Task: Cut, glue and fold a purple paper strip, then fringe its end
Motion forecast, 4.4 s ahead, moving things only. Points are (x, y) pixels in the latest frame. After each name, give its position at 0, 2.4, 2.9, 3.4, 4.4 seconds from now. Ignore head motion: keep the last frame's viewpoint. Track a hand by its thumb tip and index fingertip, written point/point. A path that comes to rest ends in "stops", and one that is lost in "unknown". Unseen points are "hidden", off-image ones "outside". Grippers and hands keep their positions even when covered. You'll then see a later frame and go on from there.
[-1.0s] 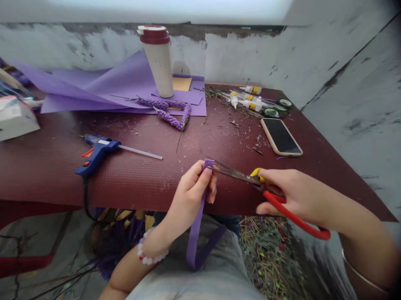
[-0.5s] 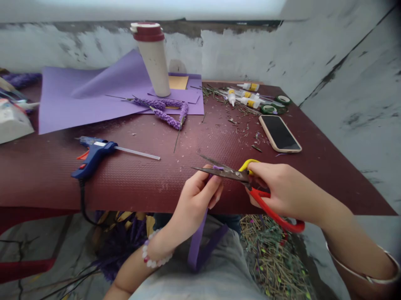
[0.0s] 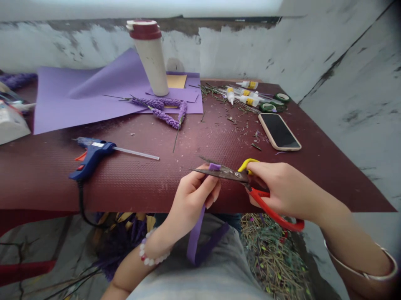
scissors with red and yellow handles: (246, 178) (241, 177) (240, 176) (248, 175) (256, 176)
folded purple paper strip: (198, 225) (199, 209) (198, 210) (203, 209) (206, 212)
right hand: (251, 190)/(250, 187) (253, 187)/(247, 186) (251, 185)/(246, 185) (253, 183)/(257, 187) (262, 190)/(269, 192)

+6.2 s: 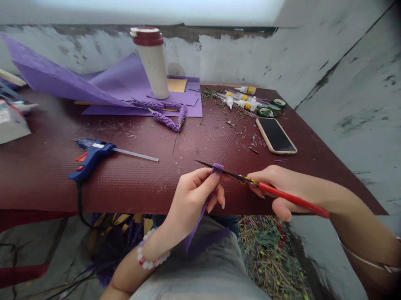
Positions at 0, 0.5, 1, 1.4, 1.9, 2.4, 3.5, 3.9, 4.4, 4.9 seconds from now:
scissors with red and yellow handles: (252, 182) (251, 181) (251, 178) (246, 173) (244, 177) (245, 180) (251, 185) (252, 187) stops
folded purple paper strip: (203, 211) (203, 211) (218, 168) (195, 229) (195, 231) (216, 169) (219, 178) stops
left hand: (226, 170)/(222, 188) (223, 170)/(231, 182) (221, 171)/(226, 185) (214, 167)/(211, 184) (219, 171)/(219, 185) (220, 172)/(220, 190) (222, 173)/(224, 195) (221, 172)/(231, 189) (221, 175)/(233, 191) (221, 174)/(234, 192)
right hand: (281, 215)/(265, 197) (274, 211)/(268, 193) (254, 222)/(262, 193) (243, 210)/(251, 181) (236, 207)/(251, 184) (234, 199)/(258, 190) (251, 211)/(264, 205) (255, 223)/(265, 204) (256, 220)/(264, 203) (249, 205)/(266, 203)

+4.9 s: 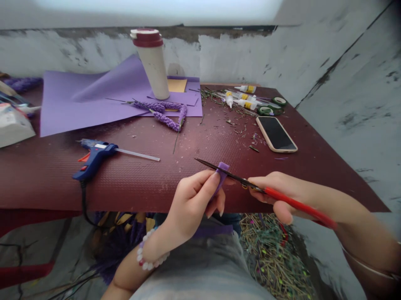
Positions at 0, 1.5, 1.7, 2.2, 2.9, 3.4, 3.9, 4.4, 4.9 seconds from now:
scissors with red and yellow handles: (252, 186) (247, 181) (248, 182) (252, 185) (251, 180) (245, 178) (244, 180) (246, 182) (250, 186)
folded purple paper strip: (222, 177) (217, 166) (217, 165) (220, 175) (212, 163) (216, 165) (215, 165) (216, 164) (218, 174)
left hand: (221, 172)/(234, 189) (218, 172)/(216, 191) (219, 172)/(215, 190) (222, 172)/(228, 189) (217, 170)/(217, 186) (220, 171)/(213, 189) (217, 172)/(211, 192) (218, 172)/(214, 191) (217, 173)/(227, 190)
right hand: (250, 202)/(266, 200) (237, 202)/(260, 192) (241, 201)/(259, 193) (256, 225)/(266, 200) (251, 224)/(258, 192) (239, 211)/(251, 186) (237, 212)/(253, 189) (240, 198)/(261, 192) (257, 218)/(262, 205)

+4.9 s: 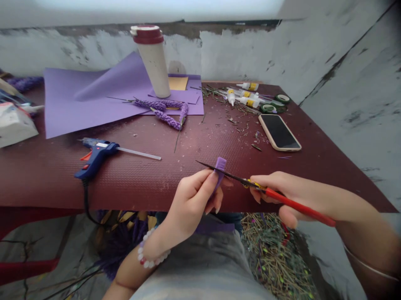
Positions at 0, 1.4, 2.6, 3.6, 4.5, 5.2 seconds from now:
folded purple paper strip: (220, 173) (212, 160) (217, 165) (221, 170) (220, 167) (217, 164)
left hand: (219, 172)/(229, 190) (215, 169)/(212, 185) (220, 172)/(216, 194) (219, 173)/(233, 189) (220, 172)/(222, 197) (219, 172)/(213, 193)
right hand: (259, 218)/(265, 204) (252, 223)/(259, 190) (240, 201)/(265, 191) (252, 214)/(266, 204) (252, 213)/(261, 205) (241, 209)/(258, 187)

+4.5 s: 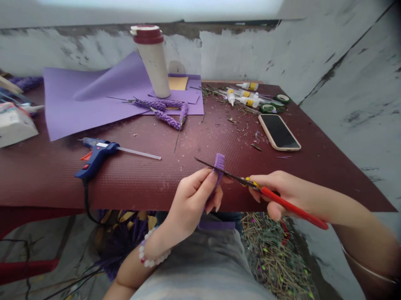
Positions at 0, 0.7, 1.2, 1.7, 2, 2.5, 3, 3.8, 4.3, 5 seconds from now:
folded purple paper strip: (219, 167) (216, 164) (217, 163) (220, 166) (222, 169) (222, 167) (213, 161) (217, 163) (219, 163) (222, 168)
left hand: (219, 172)/(222, 196) (219, 171)/(213, 193) (223, 171)/(214, 193) (223, 172)/(227, 190) (224, 172)/(229, 190) (223, 171)/(233, 188) (219, 171)/(216, 187) (221, 171)/(219, 196) (225, 173)/(220, 195) (224, 175)/(234, 191)
right hand: (252, 212)/(260, 204) (240, 208)/(257, 186) (242, 201)/(267, 192) (257, 211)/(266, 203) (257, 213)/(265, 201) (259, 214)/(269, 202) (256, 228)/(259, 193) (239, 207)/(262, 188) (247, 202)/(260, 192) (258, 217)/(267, 206)

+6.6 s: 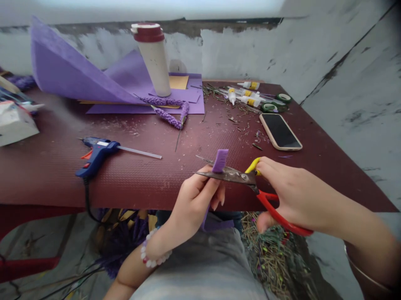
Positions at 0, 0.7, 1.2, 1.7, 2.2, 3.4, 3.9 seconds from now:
scissors with red and yellow handles: (251, 179) (251, 182) (258, 186) (258, 188) (255, 187) (248, 180) (255, 184)
left hand: (222, 173)/(219, 193) (224, 174)/(219, 199) (222, 172)/(233, 190) (227, 174)/(236, 190) (224, 172)/(233, 188) (224, 171)/(219, 194) (222, 173)/(225, 194)
right hand: (245, 219)/(259, 187) (242, 203)/(265, 193) (256, 208)/(268, 205) (257, 213)/(269, 202) (255, 210)/(268, 205) (241, 202)/(262, 192) (254, 204)/(265, 202)

